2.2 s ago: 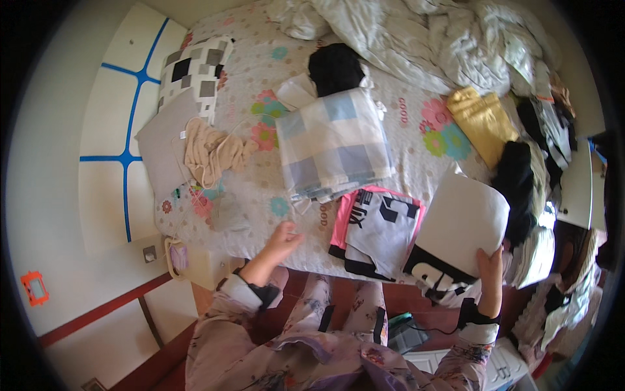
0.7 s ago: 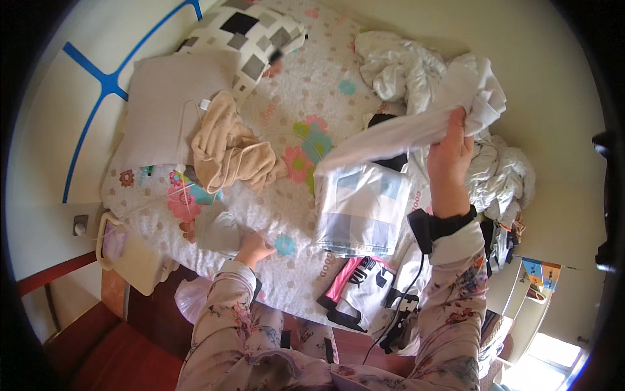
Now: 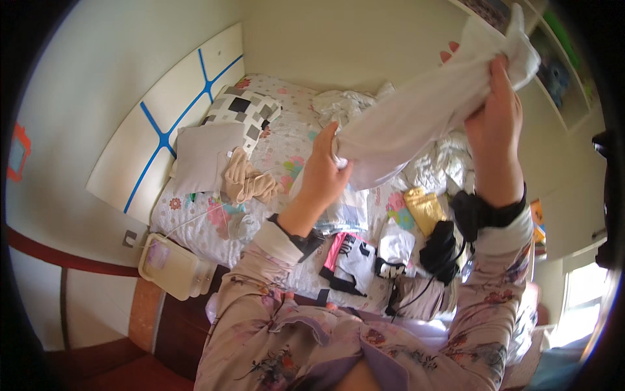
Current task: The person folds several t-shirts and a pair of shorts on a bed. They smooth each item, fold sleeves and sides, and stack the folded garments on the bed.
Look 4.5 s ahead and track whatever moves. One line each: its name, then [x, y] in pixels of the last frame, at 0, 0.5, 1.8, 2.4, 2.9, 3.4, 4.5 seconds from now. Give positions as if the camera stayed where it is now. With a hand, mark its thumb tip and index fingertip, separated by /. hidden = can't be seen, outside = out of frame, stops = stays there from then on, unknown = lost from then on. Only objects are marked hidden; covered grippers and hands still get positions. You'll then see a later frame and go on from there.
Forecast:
plain white t-shirt: [420, 112] [402, 233] [329, 285] [356, 220] [335, 269] [339, 256] [339, 244]
left hand: [352, 159]/[334, 128] [360, 194]/[366, 186] [329, 256]/[325, 248] [264, 202]/[267, 195] [286, 291]/[288, 289] [297, 250]/[291, 245] [320, 257]/[329, 248]
right hand: [497, 61]/[472, 47] [493, 171]/[479, 167] [380, 285]/[376, 273] [440, 247]/[440, 239] [385, 323]/[389, 318] [380, 255]/[385, 247] [364, 234]/[350, 231]

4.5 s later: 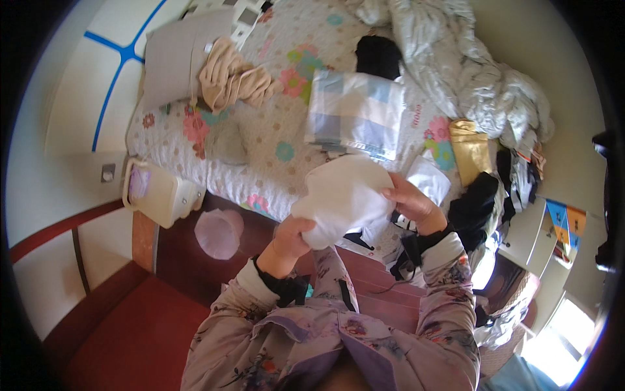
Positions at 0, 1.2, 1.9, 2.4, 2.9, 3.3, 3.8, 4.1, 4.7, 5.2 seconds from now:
plain white t-shirt: [344, 197] [429, 220] [361, 226] [360, 208] stops
black garment: [378, 57] [378, 57] [378, 57] [378, 57] [378, 57] [378, 57] [358, 44] [306, 65] stops
cream t-shirt with THEKIRIN lion print: hidden hidden hidden hidden [399, 73] [399, 73] [399, 73] [399, 73] [386, 65] [459, 89]
left hand: [308, 219]/[327, 200] [383, 218]/[387, 213] [325, 231]/[325, 234] [332, 209]/[321, 201] [227, 103]/[236, 91] [281, 164]/[266, 150] [284, 162]/[269, 154] [282, 162]/[267, 154] [282, 163]/[268, 155] [280, 159]/[270, 144]
right hand: [387, 194]/[367, 174] [447, 279]/[462, 260] [374, 266]/[380, 260] [371, 242]/[382, 241] [523, 227]/[514, 212] [396, 74]/[408, 75] [364, 64]/[362, 53] [314, 83]/[306, 64] [392, 80]/[398, 89] [482, 110]/[494, 105]

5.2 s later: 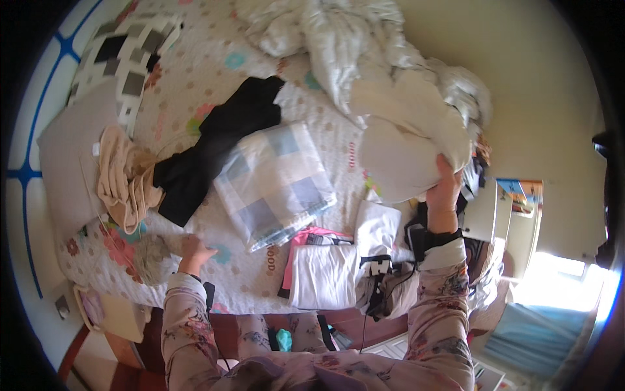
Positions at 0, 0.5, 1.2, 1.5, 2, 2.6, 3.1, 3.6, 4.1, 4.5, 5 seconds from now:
cream t-shirt with THEKIRIN lion print: [410, 137] outside hidden hidden hidden hidden hidden hidden outside [479, 388] [494, 354]
left hand: [217, 252]/[201, 235] [357, 329]/[377, 297] unknown
right hand: [440, 157]/[451, 142] [374, 389]/[398, 359] [555, 330]/[558, 320] [582, 314]/[587, 300] outside unknown

